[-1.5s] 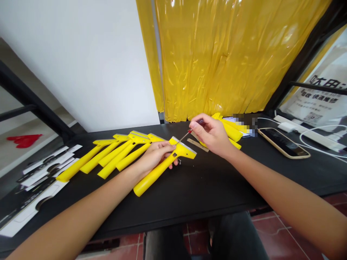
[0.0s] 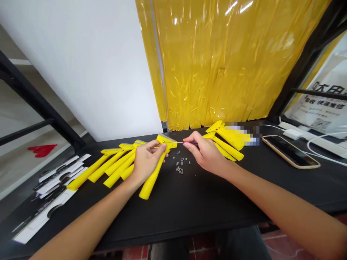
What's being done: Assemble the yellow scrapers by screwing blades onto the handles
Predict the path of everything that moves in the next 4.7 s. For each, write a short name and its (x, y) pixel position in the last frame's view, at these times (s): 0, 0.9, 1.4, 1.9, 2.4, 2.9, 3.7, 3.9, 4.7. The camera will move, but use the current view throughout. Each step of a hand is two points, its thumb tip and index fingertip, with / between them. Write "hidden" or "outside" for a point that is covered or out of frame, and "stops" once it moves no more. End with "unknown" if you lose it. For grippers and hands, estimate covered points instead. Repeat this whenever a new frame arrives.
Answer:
left hand: (169, 145)/(166, 149) (163, 144)/(162, 145) (165, 145)/(164, 147) (167, 147)/(165, 146) (166, 146)/(166, 141) (166, 146)/(166, 141) (166, 145)/(166, 139) (165, 145)/(165, 139) (165, 147)/(165, 144)
right hand: (185, 144)/(186, 145) (184, 144)/(190, 151) (186, 142)/(192, 151) (185, 145)/(187, 151) (182, 149)/(188, 147) (183, 146)/(188, 147) (184, 146)/(185, 148) (184, 148)/(186, 149) (184, 148)/(184, 154)

